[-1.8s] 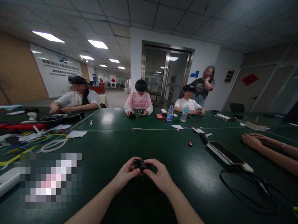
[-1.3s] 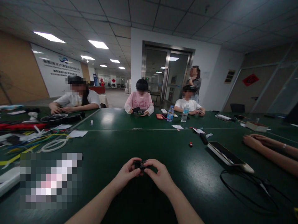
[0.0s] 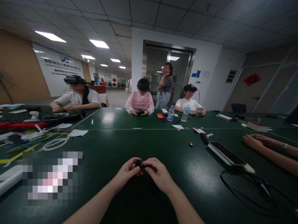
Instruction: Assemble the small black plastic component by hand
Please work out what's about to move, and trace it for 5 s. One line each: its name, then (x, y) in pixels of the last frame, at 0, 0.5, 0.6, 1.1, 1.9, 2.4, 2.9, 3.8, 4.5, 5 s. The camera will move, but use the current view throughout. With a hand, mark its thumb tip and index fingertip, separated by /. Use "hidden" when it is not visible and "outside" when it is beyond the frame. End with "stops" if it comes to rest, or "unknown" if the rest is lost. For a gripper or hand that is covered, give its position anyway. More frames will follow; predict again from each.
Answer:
small dark clip piece: (143, 166) (144, 163) (144, 163) (144, 164) (144, 166) (144, 166) (145, 166) (145, 165) (154, 155) (161, 152)
right hand: (147, 168)/(142, 164) (148, 167)/(146, 157) (148, 167)/(146, 157) (148, 168)/(145, 159) (146, 170)/(143, 165) (146, 171)/(143, 165) (145, 170)/(143, 165) (146, 169)/(144, 163) (155, 157)/(154, 154) (163, 153)/(162, 150)

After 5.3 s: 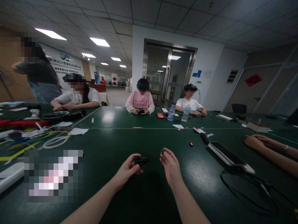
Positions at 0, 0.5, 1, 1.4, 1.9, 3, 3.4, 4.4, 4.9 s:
small dark clip piece: (162, 151) (157, 153) (144, 164) stops
right hand: (164, 152)/(164, 149) (159, 154)/(158, 150) (145, 169)/(144, 163) (146, 170)/(144, 165) (147, 168)/(143, 164) (147, 169)/(143, 162) (147, 169)/(144, 160) stops

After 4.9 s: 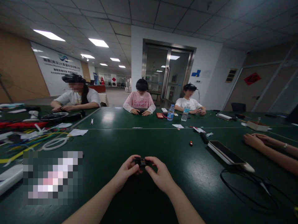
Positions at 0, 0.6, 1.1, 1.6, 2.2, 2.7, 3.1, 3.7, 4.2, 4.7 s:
small dark clip piece: (143, 163) (143, 163) (143, 162) (143, 163) (143, 164) (143, 166) (144, 166) (150, 157) (159, 152) (158, 153)
right hand: (147, 168)/(144, 158) (147, 167)/(144, 159) (147, 168)/(144, 159) (147, 167)/(144, 160) (146, 168)/(143, 159) (145, 170)/(142, 165) (145, 170)/(143, 165) (152, 159)/(151, 154) (161, 153)/(160, 149) (161, 153)/(160, 149)

